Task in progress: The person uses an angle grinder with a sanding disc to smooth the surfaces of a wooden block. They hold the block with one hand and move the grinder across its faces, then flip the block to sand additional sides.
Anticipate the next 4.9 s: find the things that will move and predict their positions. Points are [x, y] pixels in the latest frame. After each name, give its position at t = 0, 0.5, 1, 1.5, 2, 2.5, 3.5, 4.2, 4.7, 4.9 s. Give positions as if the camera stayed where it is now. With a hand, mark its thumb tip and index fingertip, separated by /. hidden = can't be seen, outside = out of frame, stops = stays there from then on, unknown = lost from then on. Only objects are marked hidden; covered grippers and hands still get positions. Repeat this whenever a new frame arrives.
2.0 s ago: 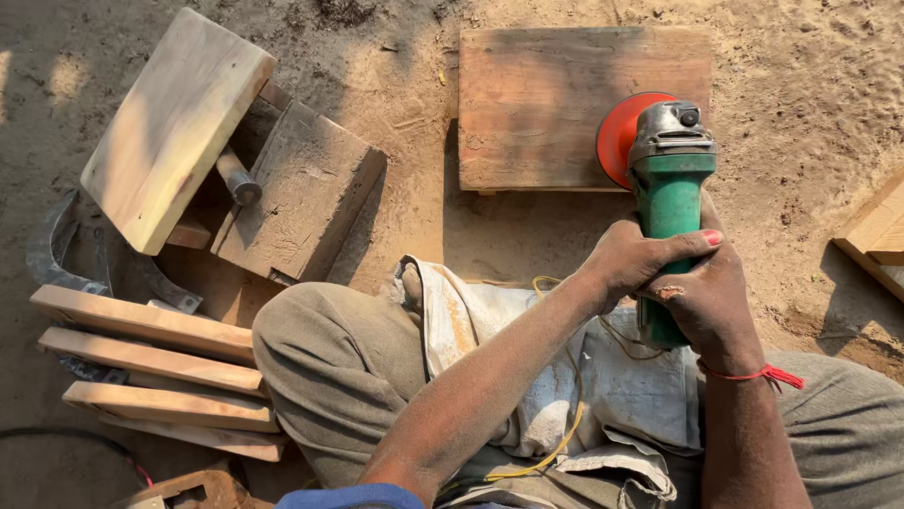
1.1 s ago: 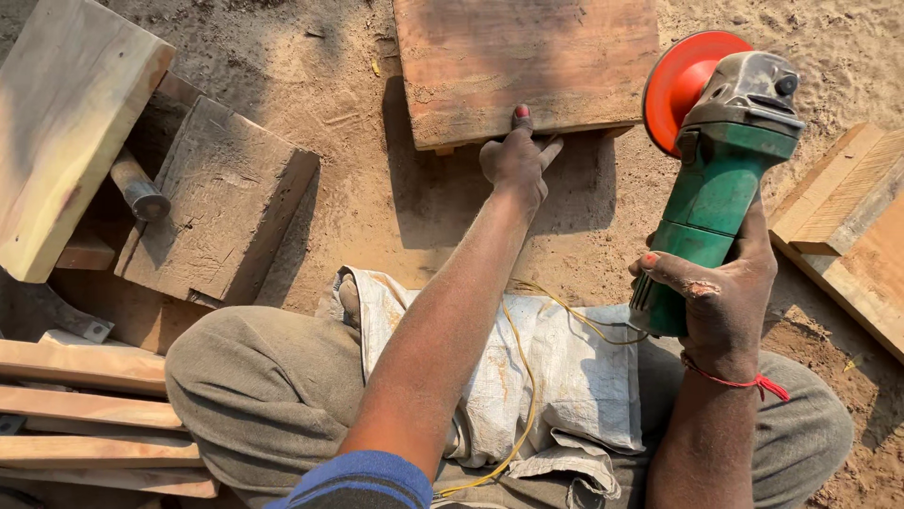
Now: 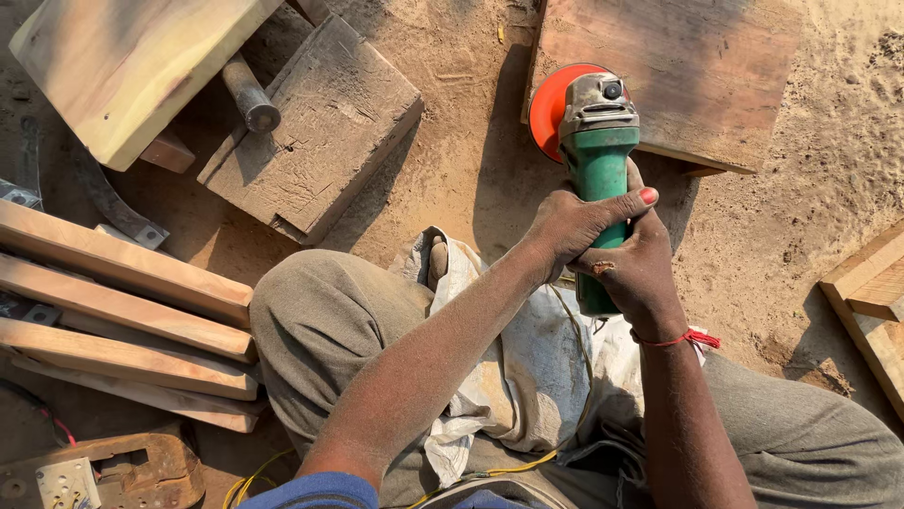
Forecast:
green angle grinder with orange sanding disc: [600, 170] [605, 160] [610, 157] [615, 163] [626, 169] [609, 136] [640, 142] [626, 153] [692, 177] [716, 184]
left hand: [644, 199]/[619, 216] [651, 199]/[626, 215] [659, 191]/[627, 207] [664, 201]/[630, 206] [668, 209]/[633, 213] [651, 168]/[630, 185] [677, 180]/[654, 191] [663, 190]/[641, 205] [721, 220]/[702, 215] [741, 229]/[719, 226]
right hand: [571, 256]/[604, 163] [567, 243]/[593, 182] [566, 247]/[607, 157] [571, 249]/[616, 163] [573, 255]/[612, 181] [574, 220]/[627, 139] [594, 224]/[631, 161] [593, 236]/[641, 148] [651, 254]/[707, 182] [668, 257]/[713, 198]

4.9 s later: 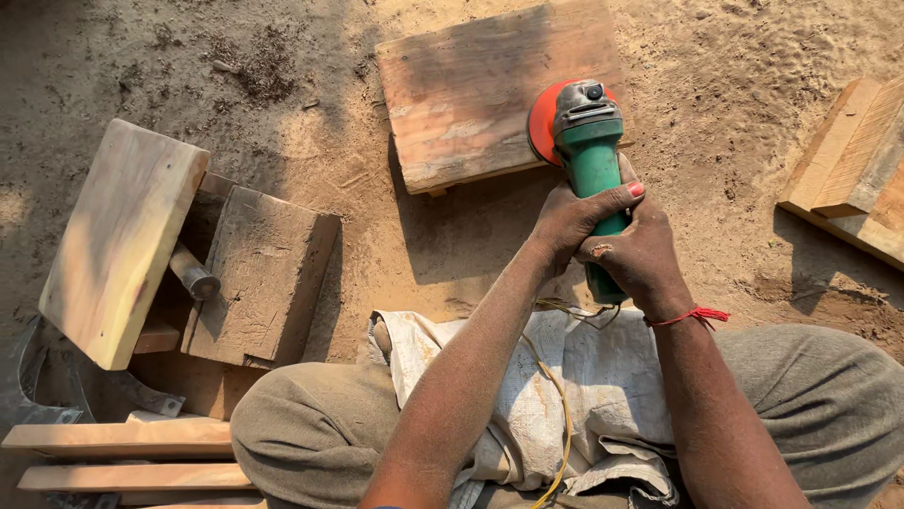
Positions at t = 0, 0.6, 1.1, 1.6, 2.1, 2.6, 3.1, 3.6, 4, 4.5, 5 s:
green angle grinder with orange sanding disc: [592, 164] [571, 179] [492, 196] [602, 174] [669, 175] [468, 212] [604, 192] [650, 187] [533, 214] [509, 213] [503, 210]
left hand: [634, 193]/[626, 194] [614, 209]/[605, 210] [529, 216]/[534, 230] [641, 204]/[634, 211] [710, 210]/[696, 217] [506, 231]/[512, 235] [640, 223]/[634, 225] [686, 222]/[669, 223] [572, 247]/[557, 240] [546, 246]/[535, 250] [537, 244]/[527, 250]
right hand: [578, 248]/[596, 177] [559, 262]/[569, 217] [498, 279]/[517, 188] [591, 256]/[619, 178] [641, 250]/[662, 198] [482, 291]/[495, 199] [591, 272]/[620, 200] [619, 267]/[643, 209] [522, 295]/[541, 235] [499, 298]/[517, 255] [493, 294]/[519, 230]

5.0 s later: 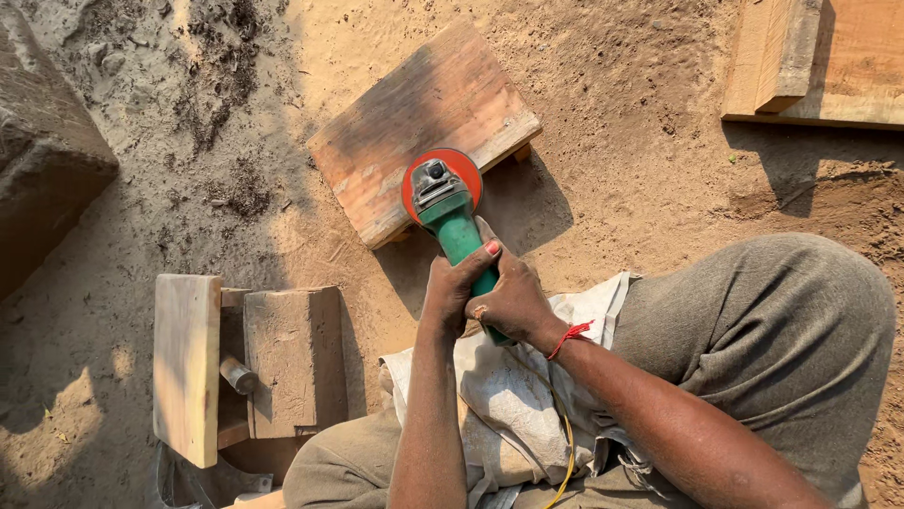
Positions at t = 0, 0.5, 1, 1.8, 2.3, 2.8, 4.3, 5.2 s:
green angle grinder with orange sanding disc: [453, 228] [482, 186] [464, 183] [354, 251] [442, 164] [462, 130] [472, 86] [363, 170]
left hand: [490, 247]/[492, 253] [518, 205]/[514, 207] [504, 201]/[503, 205] [387, 256]/[397, 258] [479, 176]/[481, 183] [504, 143]/[505, 159] [512, 97]/[518, 113] [398, 169]/[415, 175]
right hand: [472, 305]/[480, 238] [493, 270]/[506, 225] [473, 262]/[481, 215] [375, 319]/[376, 264] [451, 242]/[453, 184] [472, 208]/[472, 169] [476, 164]/[477, 136] [390, 234]/[377, 180]

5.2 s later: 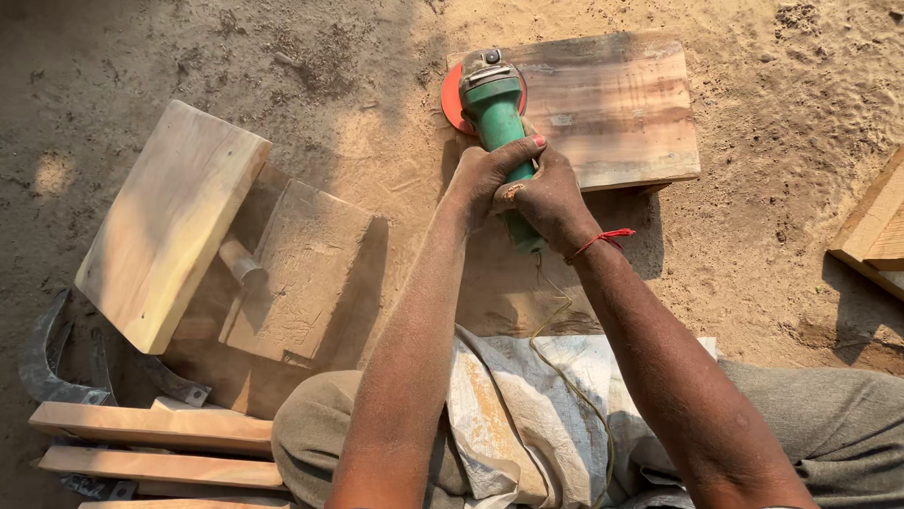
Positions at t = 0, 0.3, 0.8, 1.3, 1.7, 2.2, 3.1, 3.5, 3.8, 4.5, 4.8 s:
green angle grinder with orange sanding disc: [499, 122] [559, 97] [648, 82] [726, 64] [553, 72] [562, 59] [734, 112] [713, 189] [711, 69] [711, 189] [680, 217]
left hand: [535, 142]/[534, 154] [596, 118]/[585, 142] [685, 105]/[671, 131] [776, 89]/[760, 112] [596, 84]/[592, 110] [601, 71]/[596, 104] [782, 137]/[760, 161] [758, 222]/[729, 239] [756, 89]/[739, 115] [752, 225]/[713, 237] [716, 257]/[672, 257]
right hand: [499, 201]/[506, 140] [552, 172]/[560, 134] [630, 160]/[642, 127] [691, 136]/[702, 106] [549, 149]/[553, 114] [552, 137]/[566, 97] [711, 192]/[713, 168] [691, 269]/[693, 243] [689, 145]/[696, 117] [687, 268]/[694, 233] [649, 291]/[657, 264]

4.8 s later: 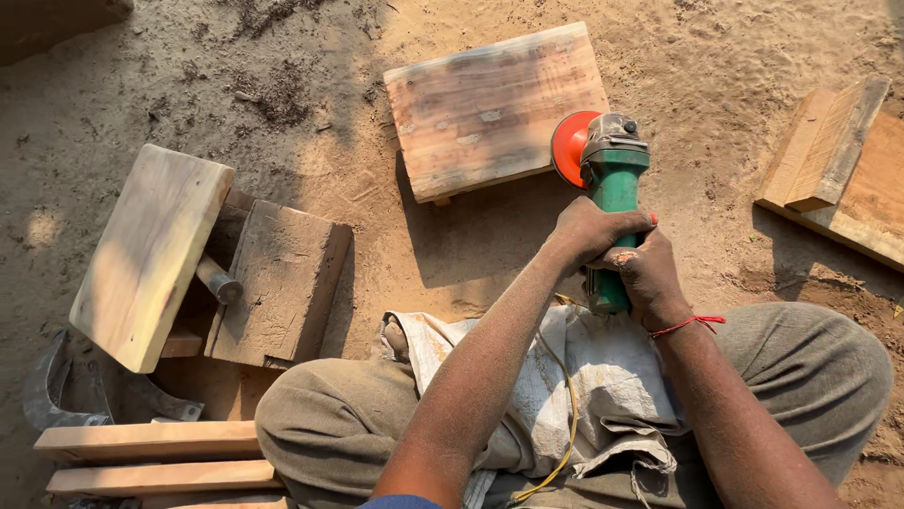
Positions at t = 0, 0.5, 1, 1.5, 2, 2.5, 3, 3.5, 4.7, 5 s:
green angle grinder with orange sanding disc: [613, 188] [513, 206] [421, 225] [575, 167] [585, 143] [464, 145] [609, 130] [519, 142] [501, 197] [484, 130]
left hand: [649, 220]/[617, 227] [549, 234]/[537, 241] [458, 241]/[460, 248] [610, 189]/[606, 198] [624, 161]/[617, 166] [497, 156]/[505, 175] [646, 153]/[643, 166] [560, 152]/[559, 156] [535, 184]/[524, 177] [528, 119]/[530, 122]
right hand: [594, 259]/[599, 234] [506, 284]/[514, 248] [432, 295]/[439, 225] [567, 242]/[581, 213] [573, 215]/[582, 193] [466, 216]/[479, 173] [593, 204]/[608, 181] [532, 211]/[530, 167] [551, 259]/[519, 187] [522, 196]/[503, 135]

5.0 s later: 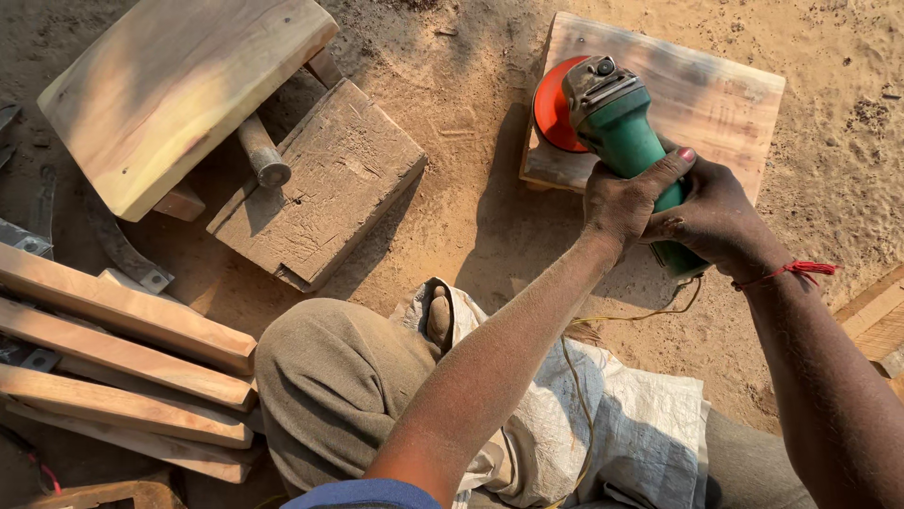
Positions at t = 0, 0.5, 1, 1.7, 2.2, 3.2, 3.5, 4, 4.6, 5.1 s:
green angle grinder with orange sanding disc: [627, 141] [632, 45] [596, 196] [666, 262] [710, 278] [585, 246] [673, 264] [744, 172] [671, 94] [528, 62]
left hand: [685, 158]/[673, 158] [686, 54]/[664, 83] [645, 221]/[636, 228] [691, 305]/[672, 302] [722, 322]/[703, 314] [599, 289]/[581, 280] [679, 308]/[662, 297] [765, 208]/[740, 215] [690, 130]/[661, 144] [554, 95]/[542, 103]
right hand: [633, 233]/[640, 156] [630, 131]/[639, 91] [591, 280]/[610, 206] [632, 337]/[667, 284] [660, 339]/[685, 302] [542, 319]/[586, 262] [608, 316]/[644, 289] [684, 233]/[702, 213] [630, 163]/[638, 138] [499, 142]/[513, 109]

